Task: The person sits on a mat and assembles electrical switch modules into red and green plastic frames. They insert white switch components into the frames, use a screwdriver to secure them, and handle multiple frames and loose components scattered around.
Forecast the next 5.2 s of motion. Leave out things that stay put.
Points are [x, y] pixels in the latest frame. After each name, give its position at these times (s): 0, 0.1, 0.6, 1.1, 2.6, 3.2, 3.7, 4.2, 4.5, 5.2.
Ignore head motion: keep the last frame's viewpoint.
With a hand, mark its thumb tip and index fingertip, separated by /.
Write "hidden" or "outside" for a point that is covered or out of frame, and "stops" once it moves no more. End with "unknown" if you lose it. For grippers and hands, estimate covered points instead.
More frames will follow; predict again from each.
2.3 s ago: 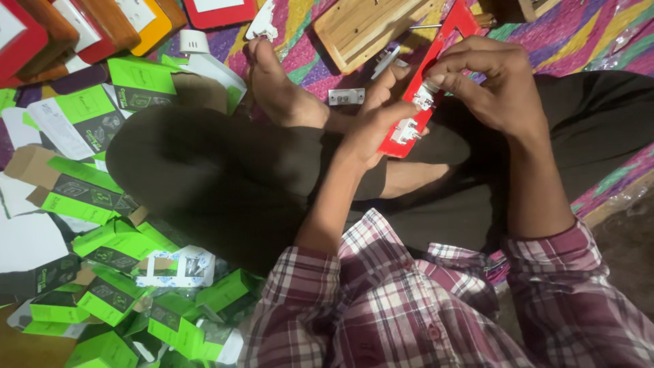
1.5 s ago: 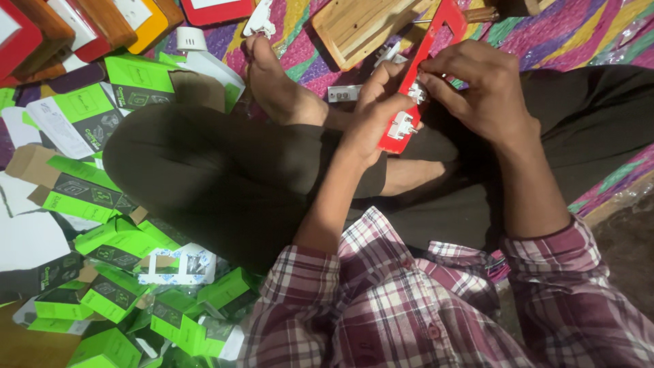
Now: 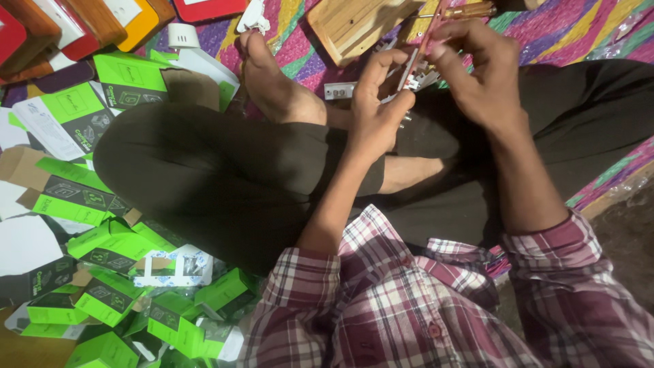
red switchboard faceplate: [417, 56] [418, 57] [441, 71] [483, 74] [495, 69] [490, 63] [471, 70] [480, 70] stops
left hand: [410, 95]/[408, 63] [410, 94]/[408, 61] [422, 100]/[422, 60] [447, 115]/[450, 62] [465, 109]/[461, 67] [467, 107]/[459, 69] [456, 106]/[451, 71] [467, 109]/[466, 76] [463, 109]/[461, 79] [468, 109]/[473, 79]
right hand: [438, 52]/[436, 41] [430, 58]/[428, 50] [479, 46]/[470, 41] [551, 21]/[527, 27] unknown

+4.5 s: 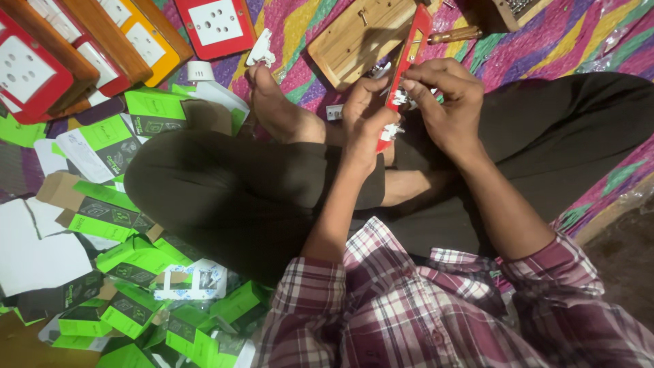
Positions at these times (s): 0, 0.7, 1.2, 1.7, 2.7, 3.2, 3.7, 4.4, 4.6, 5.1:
red switchboard faceplate: [403, 79] [405, 76] [408, 77] [401, 73] [294, 49] [273, 32] [323, 105] [330, 118] [333, 115] [337, 120]
white socket module: hidden hidden hidden hidden outside outside [367, 91] [363, 107] [369, 106] [374, 108]
left hand: [394, 113]/[390, 86] [399, 113]/[400, 85] [397, 116]/[394, 92] [399, 111]/[394, 85] [329, 66]/[263, 50] [316, 57]/[224, 3] [321, 133]/[343, 55] [366, 135]/[342, 84] [369, 137]/[348, 90] [372, 137]/[353, 89]
right hand: [408, 83]/[409, 72] [419, 74]/[418, 64] [415, 78]/[414, 56] [406, 76]/[410, 49] outside outside [373, 81]/[366, 60] outside outside outside

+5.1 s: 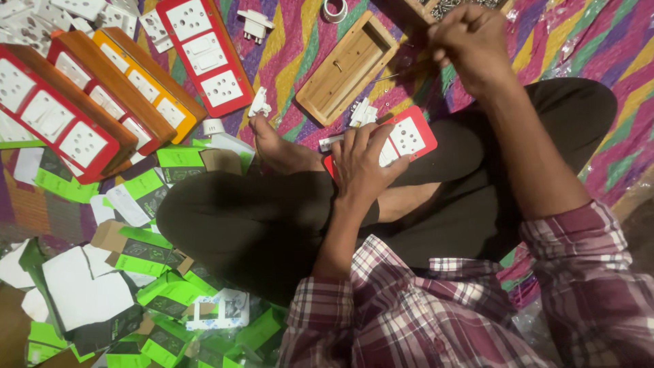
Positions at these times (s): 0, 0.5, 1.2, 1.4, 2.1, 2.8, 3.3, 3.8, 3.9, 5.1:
red switchboard faceplate: [380, 149] [384, 146] [384, 148] [385, 148] [392, 142] [366, 110] [369, 130] [379, 135] stops
white socket module: [407, 137] [413, 134] [415, 137] [413, 136] [419, 128] [370, 90] [362, 103] [375, 108] [375, 108] [369, 105]
left hand: [408, 158]/[390, 126] [413, 156]/[397, 124] [415, 156]/[400, 122] [419, 156]/[402, 120] [421, 161]/[411, 116] [385, 119]/[355, 84] [346, 123]/[376, 108] [355, 125]/[389, 116] [355, 125]/[389, 116] [340, 121]/[390, 110]
right hand: [436, 31]/[441, 30] [421, 99]/[416, 95] [415, 125]/[410, 115] [413, 135]/[409, 123] outside outside [397, 105]/[396, 96] [398, 104]/[394, 98] [397, 103]/[393, 97] [424, 109]/[393, 97]

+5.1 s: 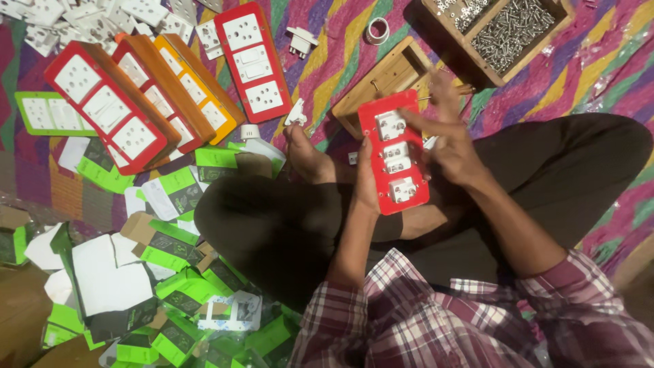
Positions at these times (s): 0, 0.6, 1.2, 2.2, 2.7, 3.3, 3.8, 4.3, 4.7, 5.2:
red switchboard faceplate: [394, 153] [376, 135] [393, 142] [385, 143] [392, 146] [402, 145] stops
white socket module: [389, 125] [380, 119] [408, 123] [399, 121] [409, 123] [418, 125] stops
left hand: [360, 137]/[410, 131] [387, 144]/[366, 111] [416, 149]/[404, 131] [407, 152]/[396, 128] [418, 157]/[412, 134] [423, 156]/[414, 131] [418, 157]/[409, 132] [419, 160]/[411, 134] [420, 163]/[418, 122] [419, 163]/[422, 130]
right hand: [444, 133]/[413, 119] [461, 90]/[455, 83] [506, 43]/[514, 46] [463, 104]/[451, 98] [426, 133]/[420, 123] [489, 103]/[496, 83] [483, 138]/[480, 146] [477, 153]/[467, 152] [438, 189]/[424, 183] [468, 133]/[473, 125]

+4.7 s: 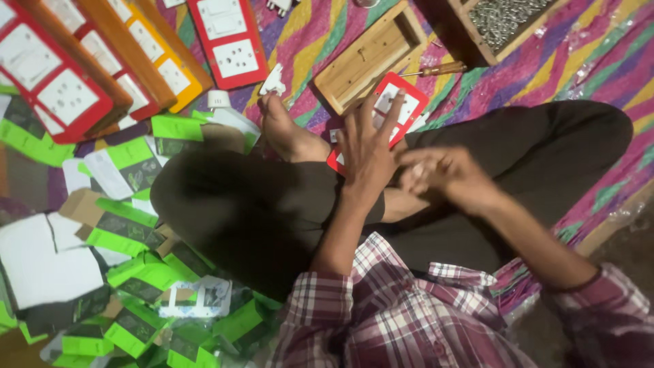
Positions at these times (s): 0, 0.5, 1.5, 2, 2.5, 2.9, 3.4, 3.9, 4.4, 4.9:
red switchboard faceplate: [378, 126] [379, 126] [380, 122] [383, 100] [384, 118] [397, 129] [397, 130] [399, 130] [399, 132] [398, 135]
white socket module: [396, 103] [398, 105] [397, 98] [383, 81] [390, 84] [410, 100] [408, 102] [410, 103] stops
left hand: [400, 144]/[401, 99] [399, 144]/[404, 108] [400, 139]/[405, 105] [395, 121]/[384, 89] [383, 109]/[376, 82] [400, 123]/[400, 96] [403, 122]/[402, 96] [405, 120]/[405, 100] [403, 123]/[402, 103] [400, 124]/[402, 105]
right hand: [417, 172]/[403, 165] [452, 115]/[457, 106] [427, 121]/[426, 108] unknown

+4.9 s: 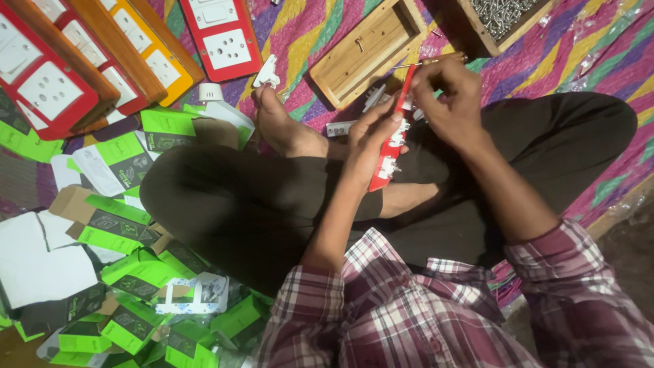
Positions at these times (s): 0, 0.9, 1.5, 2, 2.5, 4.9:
red switchboard faceplate: [394, 128] [385, 118] [312, 104] [357, 53] [363, 47] hidden
white socket module: [408, 99] [386, 87] [300, 80] [387, 30] [390, 26] hidden
left hand: [396, 116]/[398, 96] [385, 107]/[385, 87] [349, 100]/[283, 86] [378, 94]/[353, 12] [379, 74]/[343, 24] unknown
right hand: [414, 85]/[418, 81] [388, 73]/[391, 71] [374, 47]/[387, 44] [445, 87]/[456, 67] [414, 113]/[409, 88] outside

